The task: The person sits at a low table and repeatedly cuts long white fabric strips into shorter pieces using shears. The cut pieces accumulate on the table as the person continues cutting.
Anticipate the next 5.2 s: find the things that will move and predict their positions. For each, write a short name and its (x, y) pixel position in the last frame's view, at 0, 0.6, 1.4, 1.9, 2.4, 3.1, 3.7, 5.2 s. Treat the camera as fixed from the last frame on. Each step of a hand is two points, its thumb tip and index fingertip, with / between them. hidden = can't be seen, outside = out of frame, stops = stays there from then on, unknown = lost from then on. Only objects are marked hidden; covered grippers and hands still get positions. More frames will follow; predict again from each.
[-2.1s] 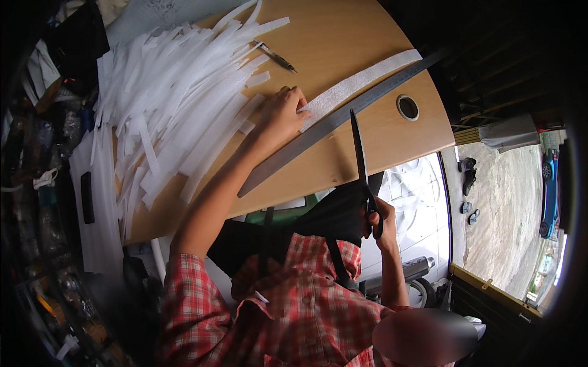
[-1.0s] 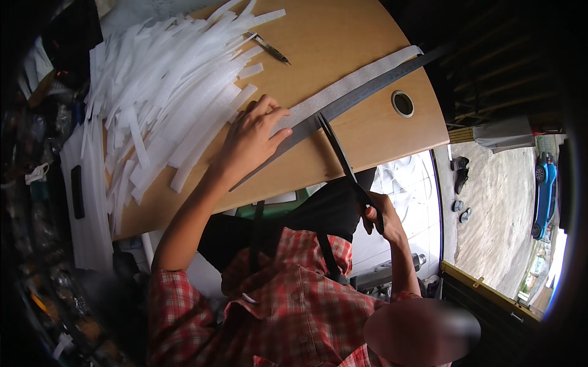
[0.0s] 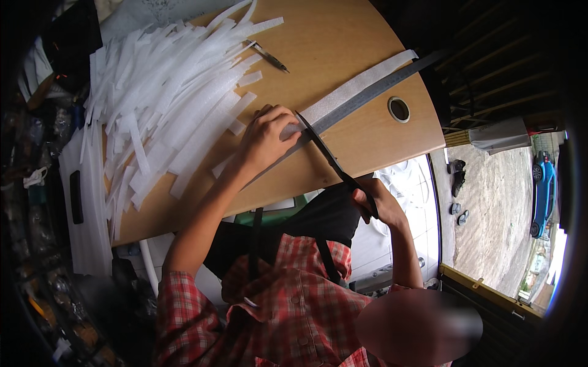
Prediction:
large black shears: (339, 171) (325, 190) (305, 197) (307, 190) (305, 183) (306, 177) (299, 179) (331, 167)
long white fabric strip: (314, 112) (357, 84) stops
short white fabric piece: hidden (234, 137) (256, 114) (266, 110) (273, 112) (285, 124) (274, 133) (282, 157)
left hand: (295, 132)/(294, 122) (222, 70)/(214, 77) (229, 65)/(228, 77) (253, 102)/(257, 122) (262, 104)/(263, 122) (277, 120)/(269, 138) (265, 117)/(260, 136) (250, 120)/(249, 137)
right hand: (354, 191)/(350, 197) (340, 238)/(341, 220) (318, 252)/(328, 235) (314, 245)/(326, 232) (314, 237)/(323, 226) (319, 222)/(317, 219) (303, 224)/(310, 211) (345, 203)/(333, 201)

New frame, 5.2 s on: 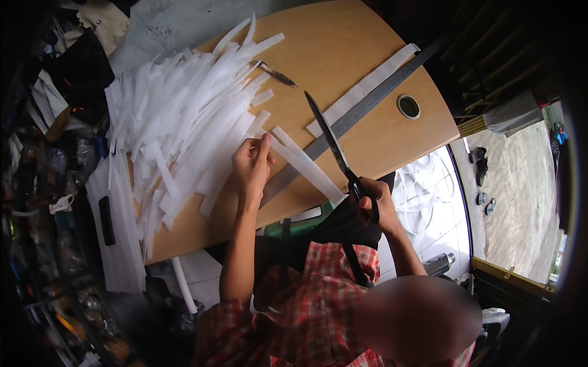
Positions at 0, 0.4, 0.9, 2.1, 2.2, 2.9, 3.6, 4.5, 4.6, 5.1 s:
large black shears: (347, 170) (375, 164) (375, 152) (373, 147) (374, 149) (371, 149) (364, 180) (355, 174) (355, 174) (340, 196)
long white fabric strip: (364, 88) (364, 88) (364, 88) (363, 90) (344, 96) (327, 113) (327, 107) (330, 114) (356, 80) (356, 80)
short white fabric piece: hidden hidden hidden hidden hidden hidden hidden hidden (276, 152) (279, 134)
left hand: (266, 134)/(267, 150) (277, 161)/(287, 148) (282, 171)/(289, 159) (308, 126)/(301, 122) (289, 135)/(285, 134) (277, 158)/(274, 151) (308, 121)/(303, 117) (310, 125)/(304, 124) (310, 125)/(305, 125) (242, 98)/(238, 100)
right hand: (363, 203)/(353, 202) (387, 189)/(378, 191) (388, 177)/(380, 181) (390, 177)/(377, 173) (391, 176)/(378, 172) (389, 174)/(378, 174) (386, 216)/(379, 211) (370, 198)/(369, 200) (369, 198)/(369, 199) (354, 244)/(362, 224)

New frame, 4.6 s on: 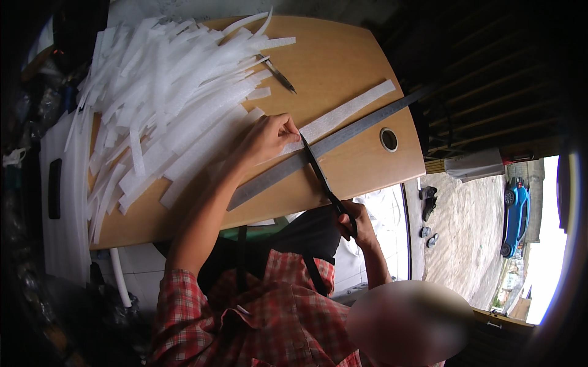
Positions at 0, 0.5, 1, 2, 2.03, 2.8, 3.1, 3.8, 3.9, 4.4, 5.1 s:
large black shears: (330, 194) (310, 212) (308, 213) (305, 211) (305, 210) (305, 204) (305, 199) (310, 195) (310, 196) (308, 187) (311, 181)
short white fabric piece: (255, 156) (267, 139) (274, 138) (280, 134) (280, 134) (284, 138) (286, 134) (297, 140) (298, 141) (299, 145) (301, 150)
left hand: (296, 137)/(291, 136) (242, 91)/(236, 92) (249, 96)/(242, 94) (262, 102)/(254, 92) (263, 102)/(255, 92) (268, 105)/(260, 91) (271, 107)/(267, 106) (289, 115)/(287, 127) (289, 116)/(286, 127) (292, 123)/(287, 136) (285, 118)/(280, 128)
right hand: (343, 218)/(336, 219) (323, 260)/(325, 242) (315, 259)/(322, 245) (302, 254)/(315, 244) (302, 252)/(314, 243) (306, 248)/(316, 238) (306, 244)/(314, 234) (308, 234)/(317, 226) (308, 232)/(317, 225) (308, 222)/(313, 218) (314, 218)/(319, 212)

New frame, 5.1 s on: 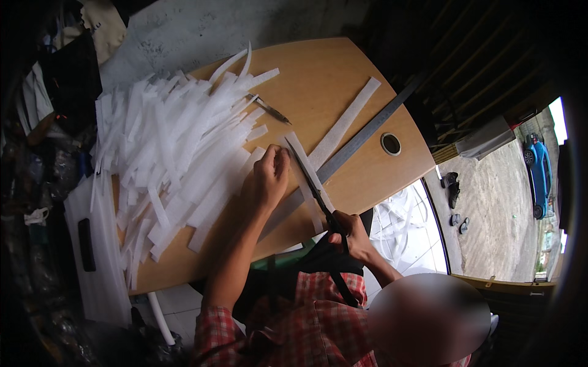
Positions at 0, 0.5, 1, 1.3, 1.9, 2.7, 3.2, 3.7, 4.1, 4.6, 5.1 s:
large black shears: (322, 204) (324, 202) (370, 185) (369, 185) (369, 186) (356, 205) (357, 204) (356, 215) (350, 216) stops
long white fabric strip: (346, 120) (346, 120) (346, 120) (346, 120) (346, 120) (302, 168) (302, 169) (299, 173) (299, 171) (308, 163) (309, 168)
short white fabric piece: (308, 177) (299, 181) (323, 175) (314, 181) hidden hidden hidden hidden hidden hidden hidden
left hand: (285, 150)/(284, 160) (280, 148)/(278, 158) (292, 162)/(304, 149) (285, 168)/(295, 164) (150, 131)/(144, 106) (258, 212)/(273, 197) (250, 223)/(260, 212) (289, 187)/(292, 172) (295, 183)/(290, 169) (301, 167)/(298, 164) (301, 169)/(299, 169)
right hand: (330, 238)/(337, 230) (330, 234)/(337, 229) (375, 214)/(369, 216) (378, 207)/(368, 211) (381, 206)/(368, 209) (372, 228)/(358, 226) (370, 228)/(360, 226) (370, 240)/(361, 236) (365, 244)/(360, 239) (371, 253)/(364, 250) (368, 243)/(361, 242)

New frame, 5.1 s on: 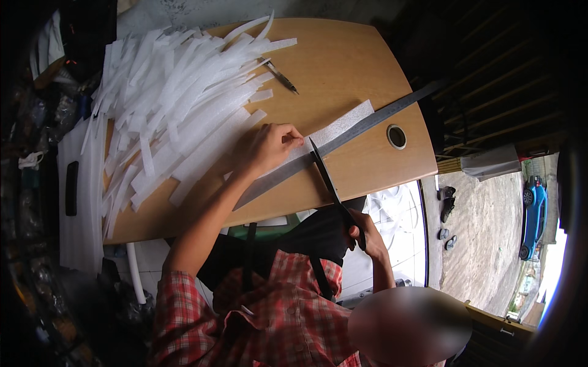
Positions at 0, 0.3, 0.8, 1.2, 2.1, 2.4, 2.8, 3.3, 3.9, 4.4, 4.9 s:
large black shears: (336, 199) (336, 195) (322, 213) (315, 212) (309, 217) (308, 216) (310, 217) (305, 209) (323, 197) (324, 191) (323, 189)
long white fabric strip: (308, 142) (339, 117) stops
short white fabric piece: hidden (272, 162) (272, 126) (272, 123) (264, 122) (264, 122) (266, 123) (272, 126) (306, 106) (308, 114) (311, 120)
left hand: (299, 141)/(297, 141) (301, 140)/(297, 141) (246, 82)/(241, 88) (242, 84)/(235, 87) (235, 82)/(228, 85) (236, 83)/(230, 85) (237, 84)/(230, 86) (252, 88)/(244, 89) (303, 115)/(298, 127) (305, 120)/(300, 133) (312, 130)/(305, 144)
right hand: (354, 231)/(347, 229) (345, 225)/(344, 224) (334, 257)/(334, 243) (320, 261)/(326, 243) (311, 261)/(321, 246) (312, 264)/(319, 246) (313, 263)/(320, 245) (305, 251)/(315, 237) (322, 240)/(329, 232) (322, 236)/(330, 230) (318, 231)/(325, 226)

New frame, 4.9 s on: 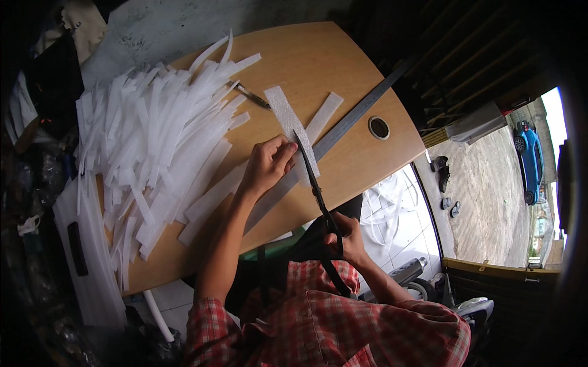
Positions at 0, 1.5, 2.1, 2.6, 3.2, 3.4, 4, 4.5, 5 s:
large black shears: (320, 198) (316, 200) (317, 200) (313, 194) (365, 191) (364, 189) (357, 191) (354, 196) (350, 196)
short white fabric piece: (293, 134) (298, 162) (302, 173) (294, 188) (300, 169) (306, 170) hidden hidden hidden
left hand: (296, 145)/(292, 158) (287, 147)/(283, 159) (279, 141)/(276, 153) (280, 149)/(279, 159) (276, 141)/(275, 144) (285, 168)/(305, 157) (178, 125)/(175, 95) (296, 141)/(288, 134) (173, 136)/(166, 120)
right hand: (324, 240)/(330, 232) (321, 242)/(324, 230) (323, 239)/(330, 227) (331, 227)/(324, 222) (376, 222)/(365, 219) (375, 220)/(365, 218) (371, 222)/(361, 220) (374, 229)/(354, 220) (367, 228)/(350, 220)

